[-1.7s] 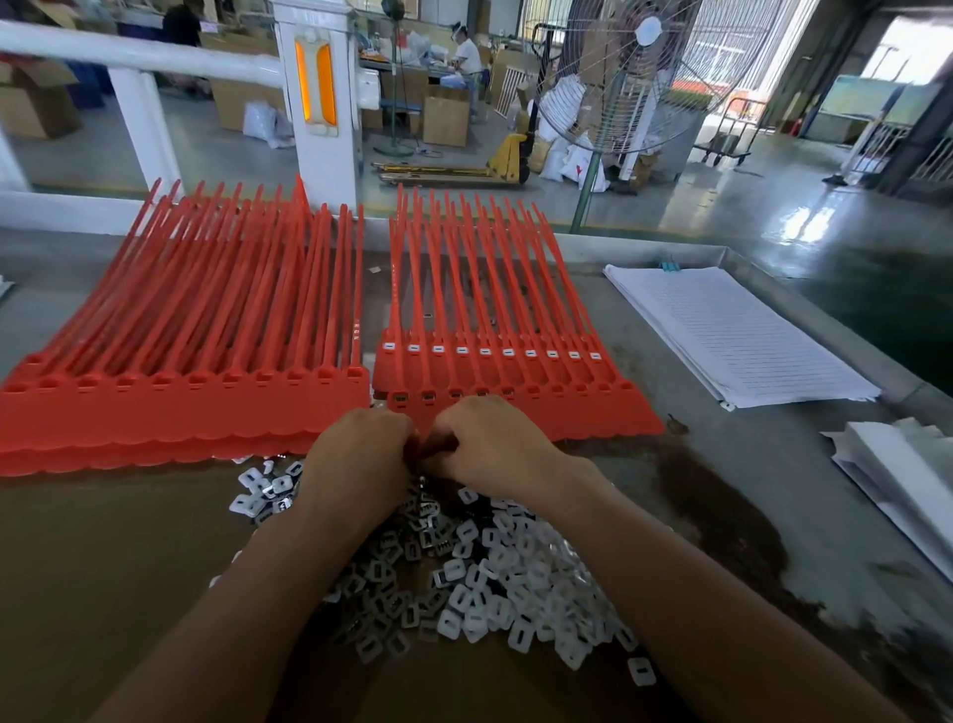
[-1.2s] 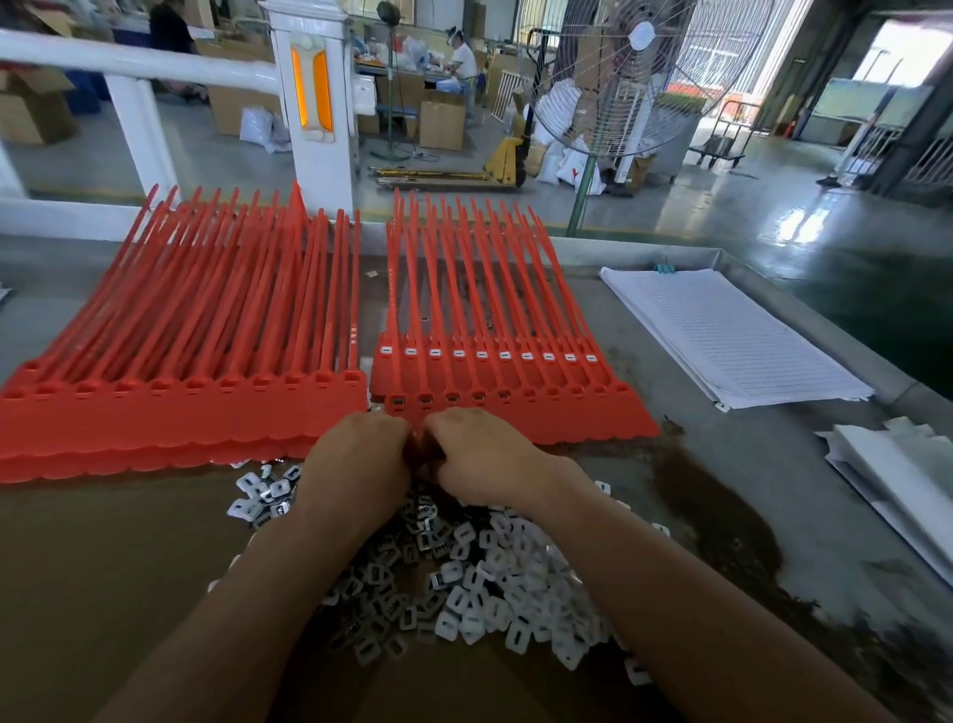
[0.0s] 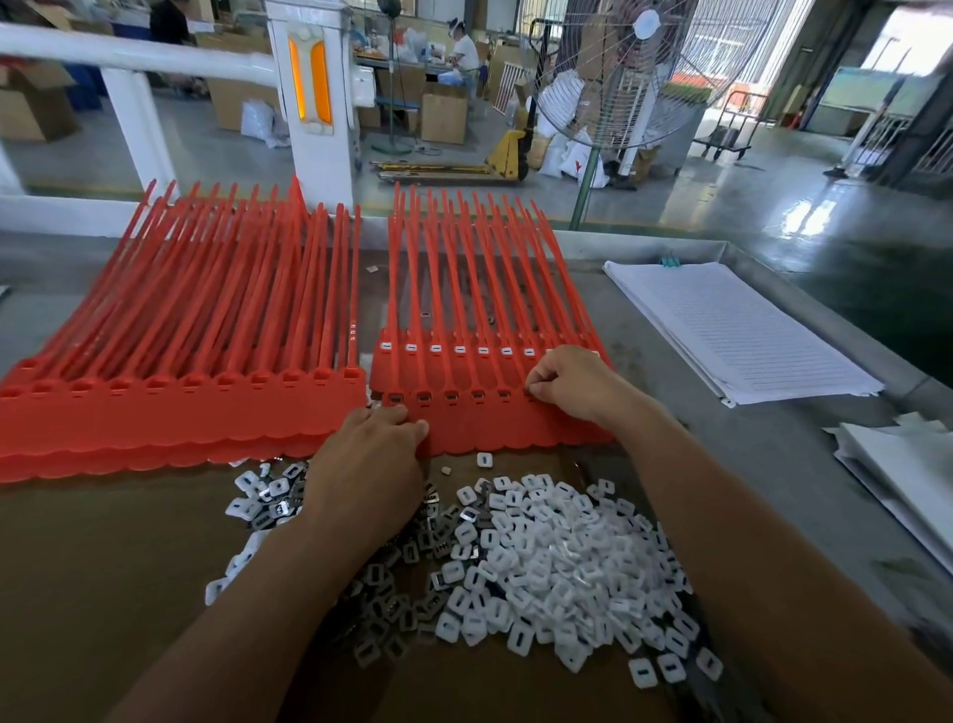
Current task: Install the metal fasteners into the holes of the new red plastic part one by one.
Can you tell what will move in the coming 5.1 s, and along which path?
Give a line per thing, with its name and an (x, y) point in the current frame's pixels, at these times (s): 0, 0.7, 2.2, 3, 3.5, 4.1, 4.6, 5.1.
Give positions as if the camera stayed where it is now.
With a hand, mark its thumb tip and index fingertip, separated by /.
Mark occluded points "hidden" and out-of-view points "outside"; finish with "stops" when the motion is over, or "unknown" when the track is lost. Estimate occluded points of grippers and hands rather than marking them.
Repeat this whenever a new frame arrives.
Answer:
small metal fastener: hidden hidden (445, 448) (564, 375) (552, 383) stops
left hand: (415, 439)/(433, 407) (412, 438)/(433, 403) (404, 444)/(431, 415) (395, 440)/(424, 398) (396, 441)/(423, 401) (393, 439)/(424, 400) (395, 438)/(425, 400) (403, 444)/(425, 411)
right hand: (527, 384)/(519, 395) (524, 388)/(518, 382) (443, 454)/(433, 449) (554, 379)/(557, 370) (548, 382)/(540, 385) (546, 388)/(545, 377) (532, 382)/(527, 373) (426, 530)/(418, 493)

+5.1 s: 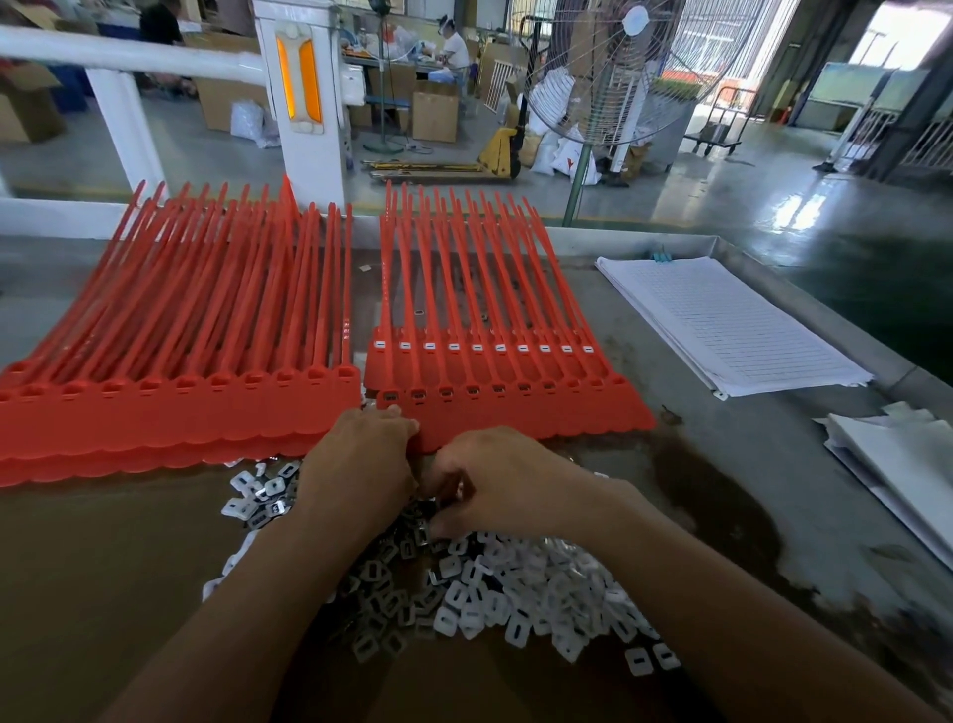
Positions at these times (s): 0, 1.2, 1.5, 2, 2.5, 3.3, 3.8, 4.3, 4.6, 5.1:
small metal fastener: hidden (443, 463) (454, 456) (478, 454) (567, 364) (575, 375) (572, 380) stops
right hand: (421, 525)/(413, 489) (438, 448)/(449, 461) (449, 451)/(466, 459) (469, 458)/(487, 454) (560, 362)/(568, 371) (574, 372)/(564, 376) (570, 380)/(564, 375) (535, 374)/(535, 376) (454, 493)/(443, 484) (444, 519)/(440, 501)

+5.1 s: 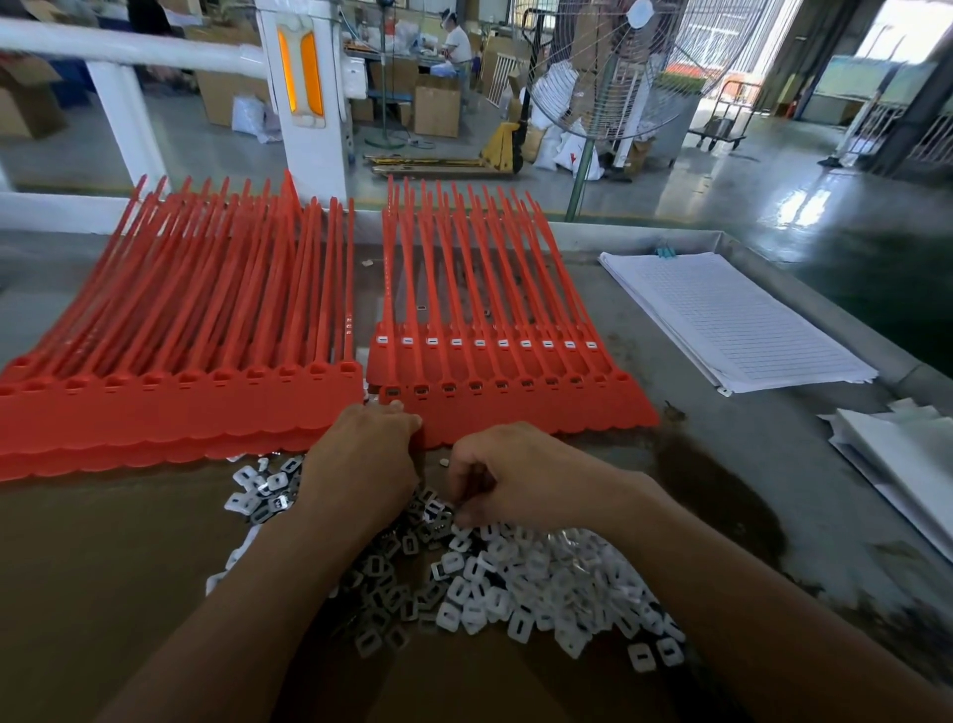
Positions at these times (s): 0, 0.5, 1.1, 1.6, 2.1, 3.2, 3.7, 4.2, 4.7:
small metal fastener: hidden (458, 490) (598, 362) (597, 378) stops
small metal fastener: hidden hidden hidden hidden hidden hidden (452, 455) (564, 374) (622, 371)
right hand: (445, 517)/(441, 499) (454, 489)/(442, 478) (601, 364)/(590, 365) (602, 376)/(591, 378) (594, 377)/(592, 367) (441, 491)/(431, 482) (451, 447)/(454, 456) (559, 379)/(553, 370) (623, 368)/(615, 364)

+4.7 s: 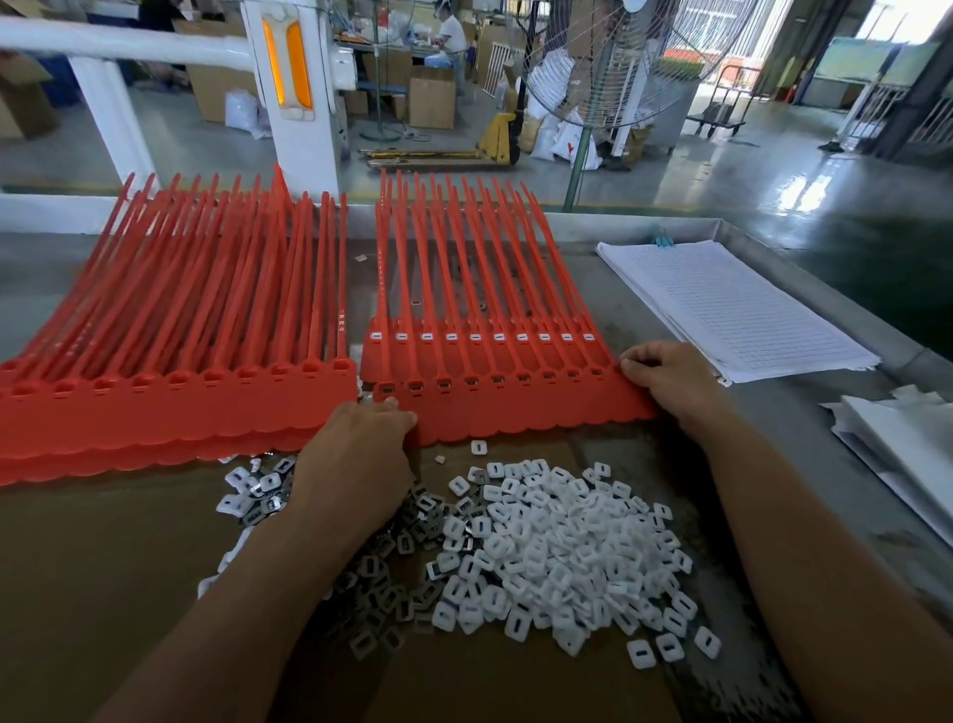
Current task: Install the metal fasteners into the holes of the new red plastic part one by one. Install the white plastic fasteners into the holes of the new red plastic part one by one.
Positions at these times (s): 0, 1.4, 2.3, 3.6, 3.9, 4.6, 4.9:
white plastic fastener: hidden hidden (543, 480) (403, 379) (390, 386) stops
left hand: (383, 431)/(414, 387) (390, 428)/(419, 386) (390, 425)/(416, 384) (409, 424)/(424, 412) (401, 427)/(422, 418) stops
right hand: (620, 360)/(613, 357) (627, 366)/(613, 360) (538, 484)/(531, 473) (404, 368)/(394, 370) (397, 370)/(397, 382) (394, 372)/(394, 373) (388, 381)/(400, 377)

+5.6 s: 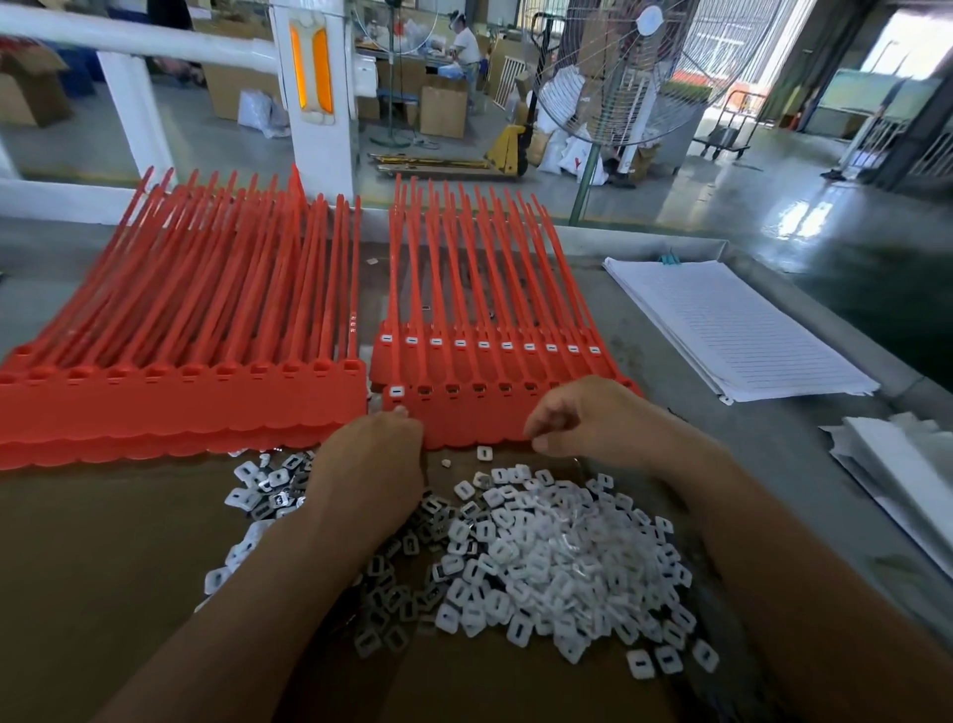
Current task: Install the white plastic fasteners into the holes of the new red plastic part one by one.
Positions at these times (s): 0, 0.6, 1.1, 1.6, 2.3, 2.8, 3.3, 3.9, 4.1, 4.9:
white plastic fastener: (543, 476) (543, 474) (486, 397) (424, 387) stops
white plastic fastener: hidden hidden hidden hidden hidden hidden hidden (557, 479) (556, 482) (468, 388)
right hand: (522, 446)/(516, 441) (535, 476)/(534, 465) (475, 390)/(478, 393) (423, 376)/(416, 381) (418, 384)/(427, 368) (413, 386)/(430, 370) (455, 385)/(452, 383) (554, 482)/(546, 470) (552, 484)/(549, 476) (463, 383)/(457, 383)

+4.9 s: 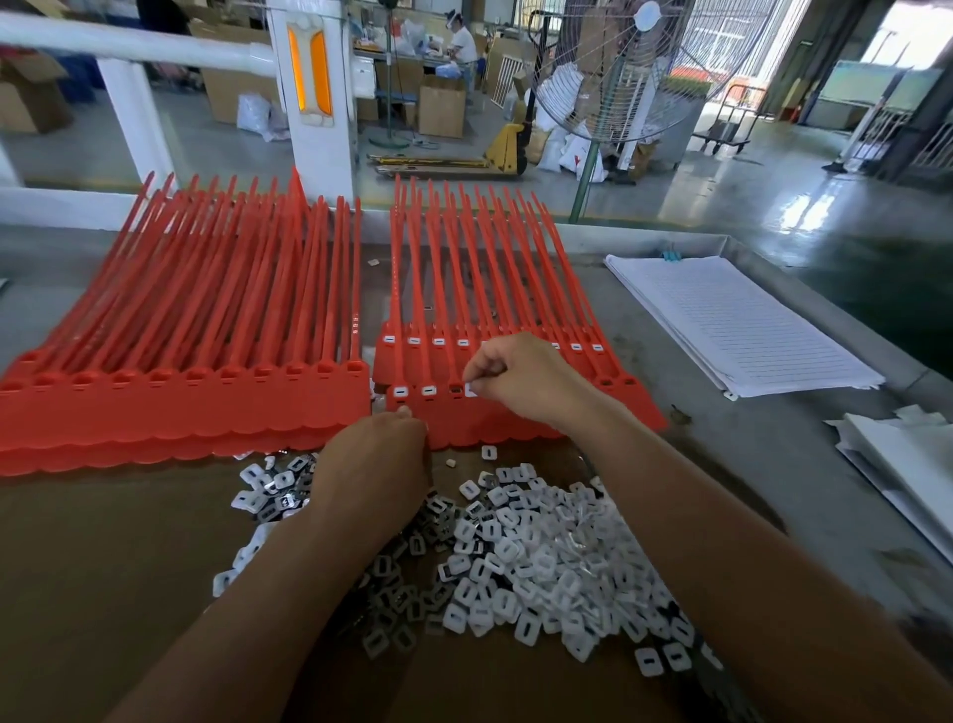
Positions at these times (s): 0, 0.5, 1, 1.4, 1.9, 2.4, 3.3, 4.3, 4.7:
white plastic fastener: hidden hidden hidden hidden (600, 483) (600, 483) (602, 474) (480, 388) (479, 390)
right hand: (466, 385)/(459, 385) (448, 387)/(439, 385) (445, 390)/(445, 383) (455, 382)/(455, 369) (482, 389)/(476, 388) (594, 485)/(590, 472) (595, 472)/(599, 469) (474, 386)/(469, 388) (474, 393)/(473, 382)

